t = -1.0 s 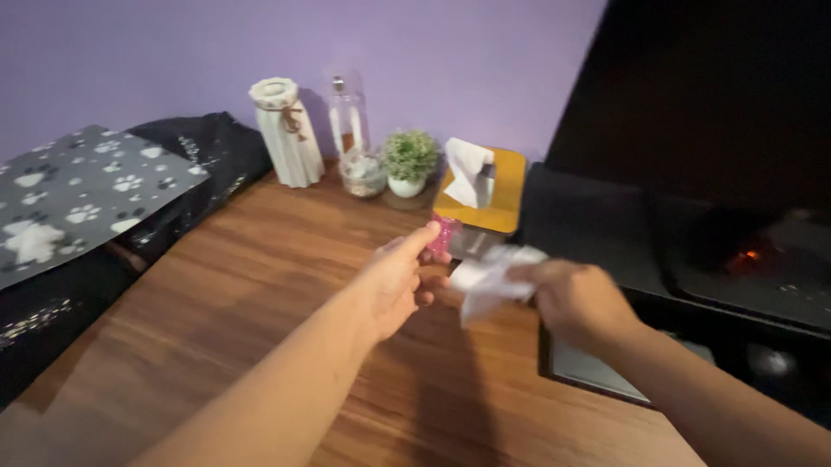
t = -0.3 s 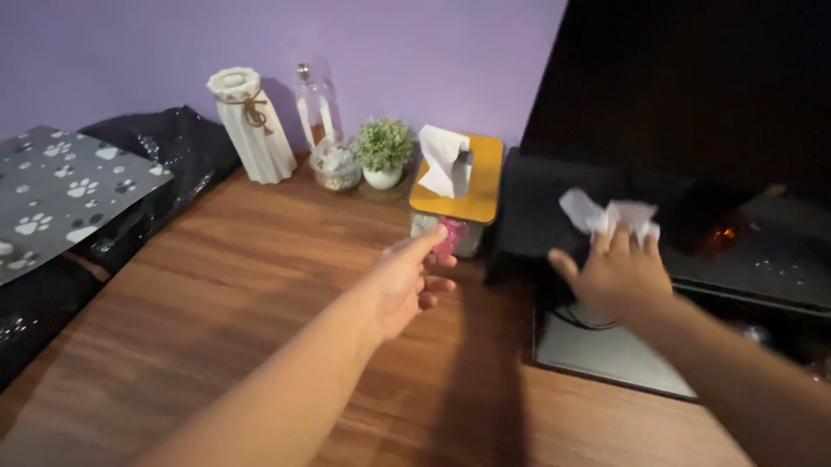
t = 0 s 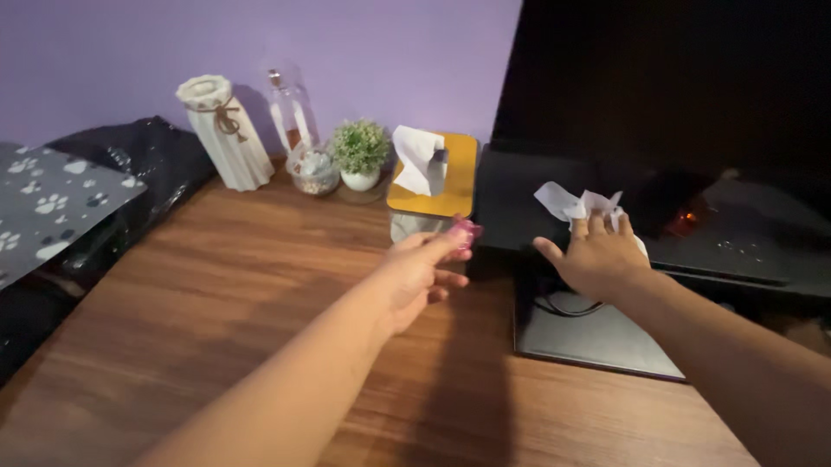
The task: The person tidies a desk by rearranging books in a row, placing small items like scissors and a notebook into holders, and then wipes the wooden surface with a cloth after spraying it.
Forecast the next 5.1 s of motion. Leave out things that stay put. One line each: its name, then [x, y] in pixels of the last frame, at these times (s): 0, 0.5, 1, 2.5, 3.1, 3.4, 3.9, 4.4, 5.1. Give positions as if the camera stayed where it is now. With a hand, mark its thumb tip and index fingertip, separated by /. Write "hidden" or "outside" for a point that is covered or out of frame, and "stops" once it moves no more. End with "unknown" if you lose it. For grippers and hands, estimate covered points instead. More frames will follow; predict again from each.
pink hair clip: [464, 233] [479, 231] [437, 236] [546, 244] [634, 216] [659, 228] stops
crumpled white wipe: [587, 210] [555, 224] [552, 270] [549, 366] [732, 385] [747, 370] [717, 338] [589, 301] [340, 299]
dark translucent water bottle: hidden outside outside outside outside outside outside outside [497, 238]
left hand: [461, 238]/[456, 245] [481, 245]/[466, 241] [443, 248]/[429, 244] [545, 260]/[533, 239] [625, 233]/[611, 203] [634, 232]/[619, 207] [700, 337]/[684, 319] [568, 300]/[557, 293] [320, 312]/[322, 303]
right hand: [544, 248]/[587, 214] [563, 268]/[540, 238] [570, 242]/[556, 227] [597, 382]/[568, 362] [800, 414]/[746, 385] [815, 394]/[758, 356] outside outside [465, 277]/[512, 227]

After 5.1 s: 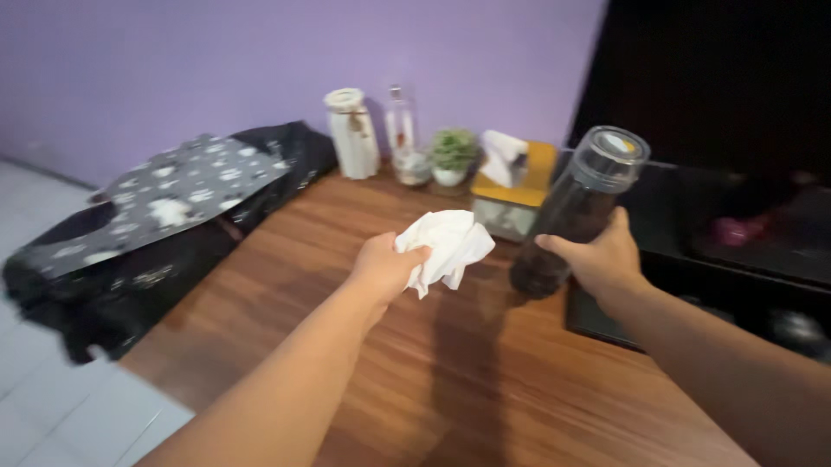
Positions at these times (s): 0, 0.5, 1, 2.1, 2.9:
crumpled white wipe: [444, 246] [490, 273] [778, 333] outside outside
dark translucent water bottle: [578, 211] [557, 219] [530, 216] stops
left hand: [429, 251]/[429, 249] [474, 274]/[475, 269] [758, 312]/[740, 295] outside/[825, 272] outside
right hand: [546, 241]/[591, 209] [534, 251]/[577, 218] [813, 332]/[767, 318] outside outside

